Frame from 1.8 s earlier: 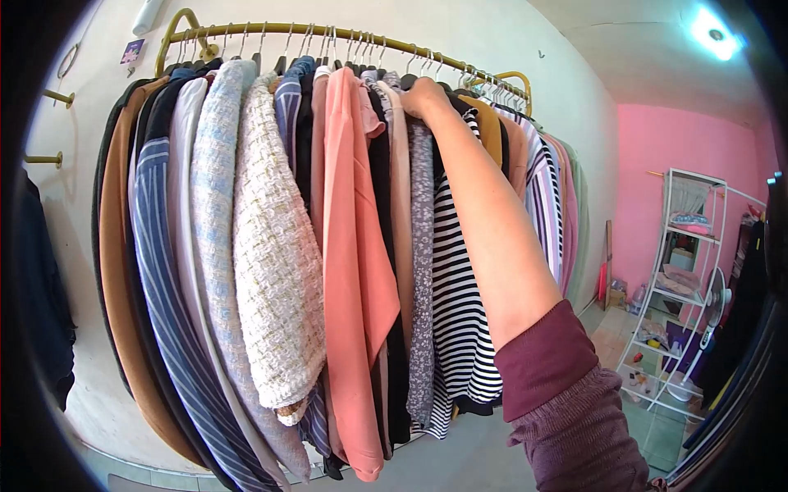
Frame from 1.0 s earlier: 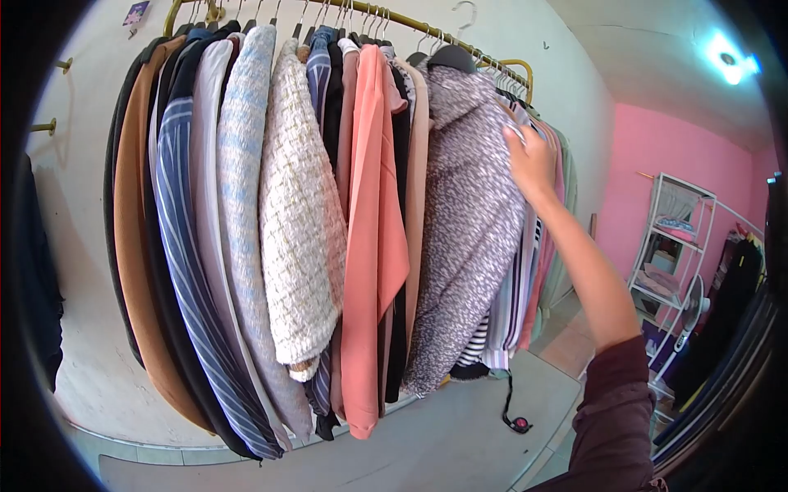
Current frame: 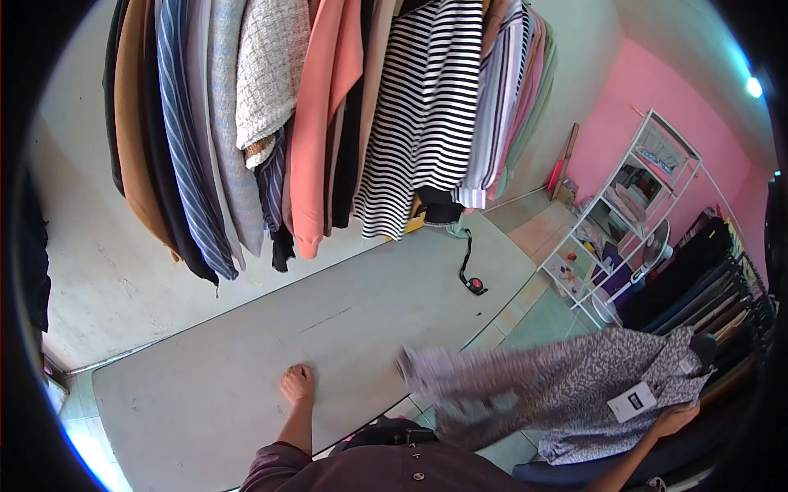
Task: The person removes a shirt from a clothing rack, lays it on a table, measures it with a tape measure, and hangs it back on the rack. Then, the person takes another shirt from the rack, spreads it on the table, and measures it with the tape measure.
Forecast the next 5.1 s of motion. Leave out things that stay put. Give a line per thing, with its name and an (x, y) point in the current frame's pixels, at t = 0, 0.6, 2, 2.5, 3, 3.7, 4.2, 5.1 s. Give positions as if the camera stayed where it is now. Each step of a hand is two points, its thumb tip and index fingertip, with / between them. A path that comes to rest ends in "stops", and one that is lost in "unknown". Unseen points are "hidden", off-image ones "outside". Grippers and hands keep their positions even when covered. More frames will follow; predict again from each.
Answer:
gray floral shirt on a black hanger: (591, 391) (504, 411) (354, 380) (346, 368) (343, 374) (344, 367) (341, 361) (350, 351)
left hand: (303, 367)/(302, 374) (367, 393)/(366, 391) (265, 375)/(258, 376) (270, 322)/(261, 321) (264, 403)/(238, 396) (228, 369)/(219, 358) (301, 343)/(278, 320) (305, 344)/(278, 314)
right hand: (692, 403)/(697, 399) (569, 383)/(576, 377) (449, 303)/(452, 300) (371, 316)/(377, 286) (366, 329)/(373, 289) (367, 329)/(375, 287) (369, 305)/(373, 280) (448, 314)/(449, 304)

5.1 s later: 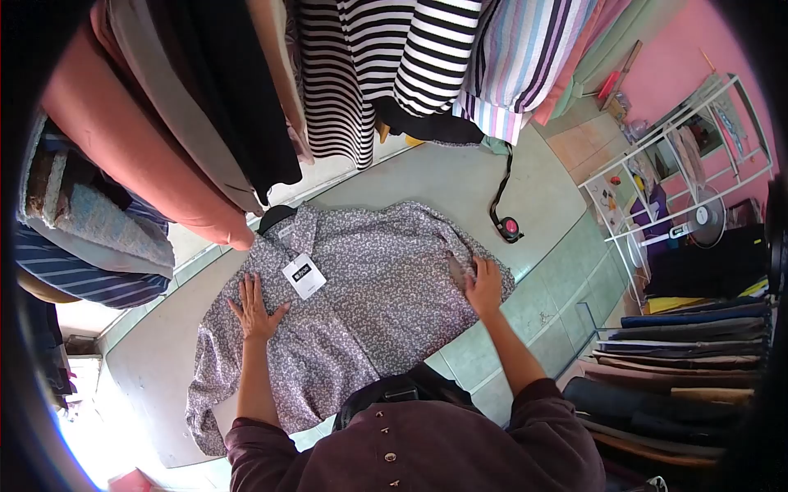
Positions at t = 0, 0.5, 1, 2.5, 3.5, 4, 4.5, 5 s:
black and pink tape measure with strap: (508, 228) (508, 228) (508, 228) (508, 228) (501, 220) (523, 235) (579, 230) (355, 329)
left hand: (288, 308)/(253, 275) (290, 310)/(253, 272) (210, 354)/(195, 343) (267, 390)/(243, 377) (271, 368)/(246, 357) (271, 370)/(246, 359) unknown
right hand: (470, 273)/(474, 260) (370, 244)/(373, 219) (392, 267)/(399, 237) (440, 297)/(456, 272) (506, 219)/(497, 204) (516, 234)/(526, 226) (603, 214)/(576, 215) (359, 339)/(358, 320)

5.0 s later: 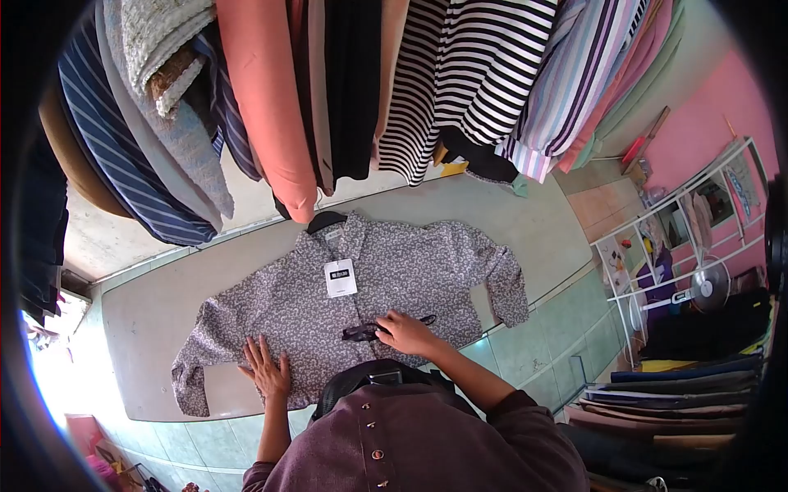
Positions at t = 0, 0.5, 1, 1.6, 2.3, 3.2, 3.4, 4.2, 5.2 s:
black and pink tape measure with strap: (373, 330) (384, 325) (384, 325) (384, 325) (384, 325) (388, 327) (436, 312) (444, 306) (434, 302)
left hand: (282, 355)/(259, 338) (196, 366)/(182, 368) (171, 371)/(153, 369) (237, 320)/(216, 307) (259, 314)/(241, 297) (291, 348)/(268, 328) unknown
right hand: (378, 336)/(379, 320) (512, 302)/(534, 290) (569, 252)/(586, 244) (444, 251)/(457, 232) (437, 267)/(451, 244) (384, 338)/(382, 312) (421, 325)/(433, 300) (445, 306)/(441, 291) (431, 292)/(426, 288)

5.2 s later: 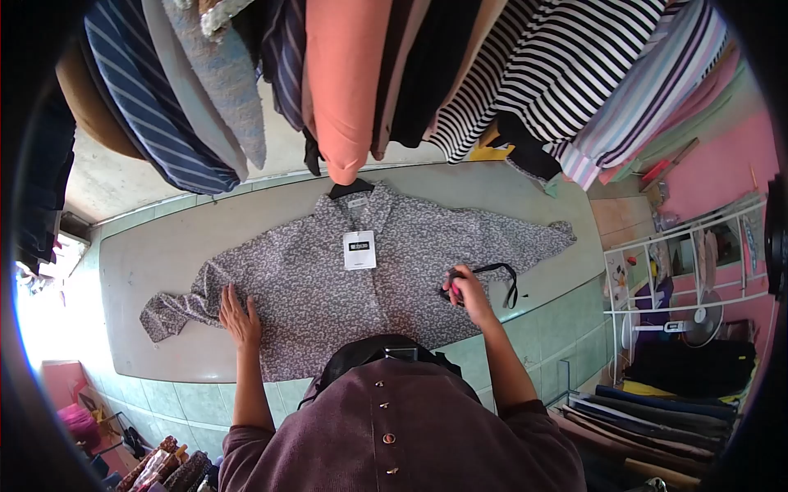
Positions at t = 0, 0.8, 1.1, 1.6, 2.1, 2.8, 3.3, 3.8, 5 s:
gray floral shirt on a black hanger: (369, 278) (369, 278) (369, 278) (369, 278) (369, 278) (369, 278) (369, 278) (369, 278) (395, 277)
black and pink tape measure with strap: (454, 289) (414, 271) (360, 287) (423, 252) (441, 244) (487, 222) (482, 232) (622, 342) (571, 256)
left hand: (248, 298)/(229, 285) (272, 274)/(261, 254) (346, 285)/(351, 289) (232, 250)/(230, 254) (236, 252)/(232, 256) (237, 247)/(233, 252) (237, 250)/(233, 251) (317, 292)/(295, 265) (426, 267)/(413, 241)
right hand: (455, 280)/(450, 275) (398, 269)/(398, 266) (345, 291)/(354, 277) (412, 247)/(414, 246) (436, 240)/(438, 239) (478, 220)/(485, 219) (472, 239)/(487, 213) (614, 334)/(624, 330) (573, 252)/(578, 239)

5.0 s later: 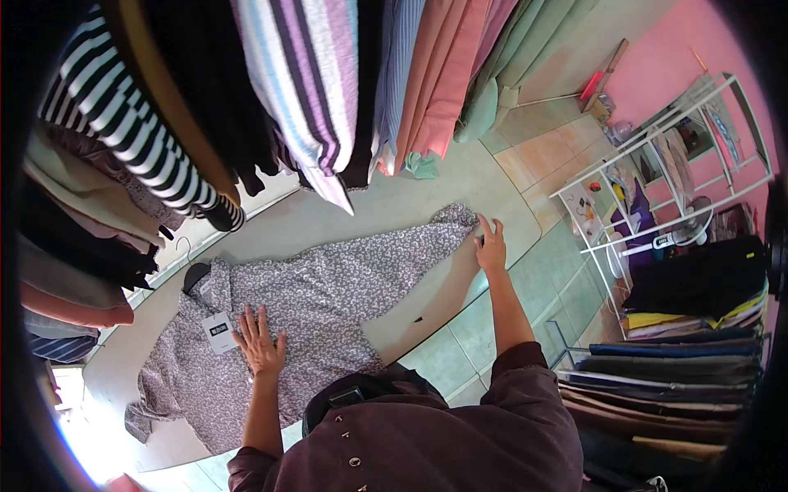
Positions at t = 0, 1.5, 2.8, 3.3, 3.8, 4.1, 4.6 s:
gray floral shirt on a black hanger: (277, 338) (251, 345) stops
black and pink tape measure with strap: (481, 240) (441, 298) (299, 297) (320, 259) (333, 251) stops
left hand: (282, 331)/(260, 309) (282, 331)/(259, 309) (246, 295)/(248, 291) (214, 263)/(212, 263) stops
right hand: (479, 238)/(480, 220) (428, 298)/(441, 268) (287, 305)/(295, 297) (312, 260)/(319, 258) (325, 254)/(332, 252) stops

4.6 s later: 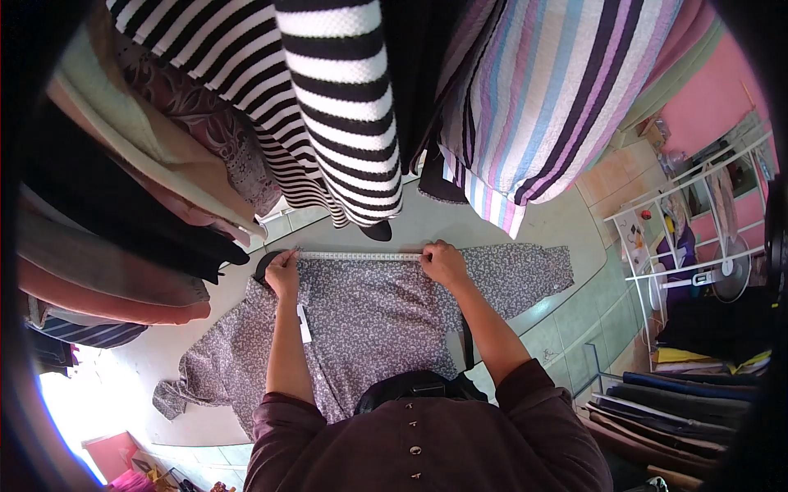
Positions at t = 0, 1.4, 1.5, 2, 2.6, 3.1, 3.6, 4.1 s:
black and pink tape measure with strap: (427, 257) (545, 349) (504, 341) (453, 335) (457, 349) (461, 358) (460, 355) (545, 305)
left hand: (295, 253)/(291, 252) (407, 310)/(401, 282) (415, 312)/(411, 290) (426, 318)/(429, 320) (410, 257)/(406, 254) (408, 249)/(403, 251) (438, 292)/(432, 261) (438, 307)/(425, 267)
right hand: (422, 259)/(428, 259) (545, 337)/(546, 338) (497, 339)/(502, 336) (446, 334)/(451, 323) (454, 358)/(454, 342) (452, 356)/(464, 335) (450, 354)/(470, 328) (539, 301)/(553, 283)

